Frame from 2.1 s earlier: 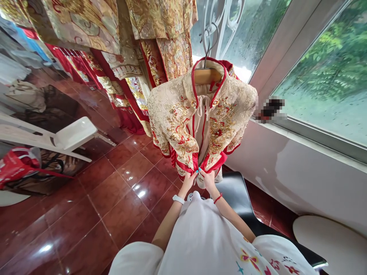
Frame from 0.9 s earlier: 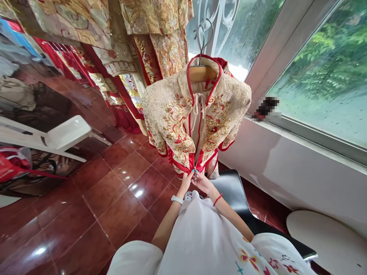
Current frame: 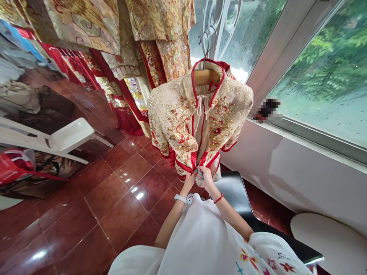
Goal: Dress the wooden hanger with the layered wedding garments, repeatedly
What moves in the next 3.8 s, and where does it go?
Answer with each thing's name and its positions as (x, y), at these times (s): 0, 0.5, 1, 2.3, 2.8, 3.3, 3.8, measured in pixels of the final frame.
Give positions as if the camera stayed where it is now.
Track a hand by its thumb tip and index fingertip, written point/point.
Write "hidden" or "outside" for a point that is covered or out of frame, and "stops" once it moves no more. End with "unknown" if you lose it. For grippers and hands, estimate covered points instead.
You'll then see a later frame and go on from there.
right hand: (198, 167)/(201, 172) (201, 162)/(202, 160) (197, 155)/(199, 156) (203, 165)/(200, 158) (203, 151)/(201, 154) (200, 157)/(197, 157) (200, 174)/(200, 181)

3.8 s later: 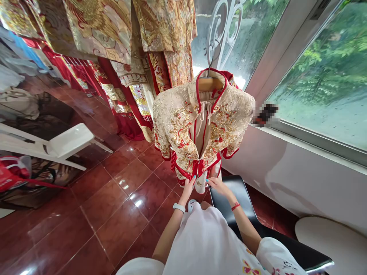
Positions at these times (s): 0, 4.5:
left hand: (196, 176)/(193, 181) (185, 148)/(179, 145)
right hand: (205, 178)/(205, 184) (213, 147)/(216, 142)

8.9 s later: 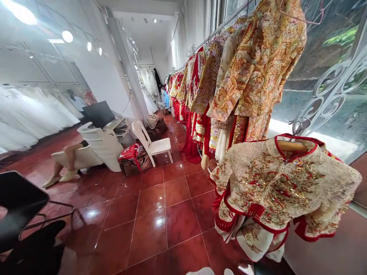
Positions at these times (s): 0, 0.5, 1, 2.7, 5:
cream embroidered jacket with red trim: (281, 185) (281, 185) (276, 177) (276, 174) outside

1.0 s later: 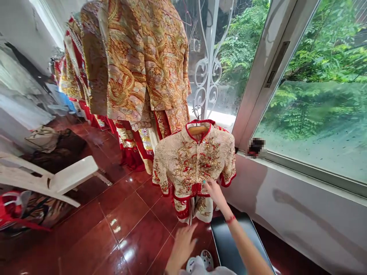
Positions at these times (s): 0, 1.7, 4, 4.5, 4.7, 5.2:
cream embroidered jacket with red trim: (196, 159) (194, 158) (256, 220) stops
cream drawstring skirt with red stripes: (198, 208) (198, 208) (198, 208) (195, 173) (194, 169) (197, 165)
left hand: (202, 221)/(203, 227) (178, 163)/(164, 151) (178, 174)/(175, 169) (191, 205)/(195, 206) (186, 221)/(191, 219) (200, 173)/(203, 168)
right hand: (201, 171)/(201, 175) (215, 176)/(229, 170) (300, 255)/(293, 251) unknown

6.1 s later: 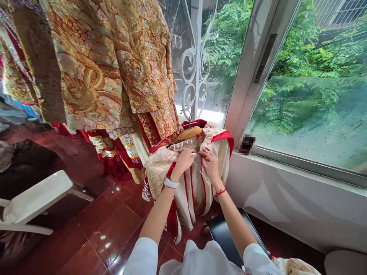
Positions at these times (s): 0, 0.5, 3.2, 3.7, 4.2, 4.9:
cream drawstring skirt with red stripes: (191, 177) (195, 180) outside (245, 223) stops
red jacket with gold embroidery: (198, 124) (198, 124) (198, 124) (198, 124) (198, 124) (190, 161)
left hand: (195, 155)/(197, 155) (194, 160)/(197, 160) (249, 231)/(258, 235) (181, 157)/(179, 149) (176, 136)/(173, 132) (200, 153)/(197, 154)
right hand: (202, 157)/(199, 157) (200, 159)/(198, 165) unknown

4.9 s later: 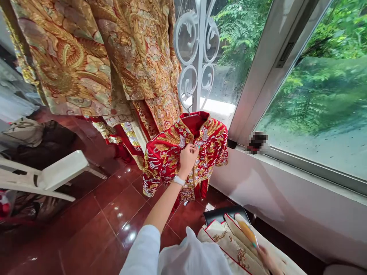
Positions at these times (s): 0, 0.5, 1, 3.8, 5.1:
red jacket with gold embroidery: (188, 155) (190, 155) (192, 159) (247, 251) (247, 251)
red embroidered drawstring skirt: hidden hidden (196, 163) (190, 153) (187, 164)
left hand: (198, 148)/(197, 148) (199, 179)/(201, 182) (206, 185)/(202, 179) (181, 160)/(182, 157) (188, 148)/(187, 149)

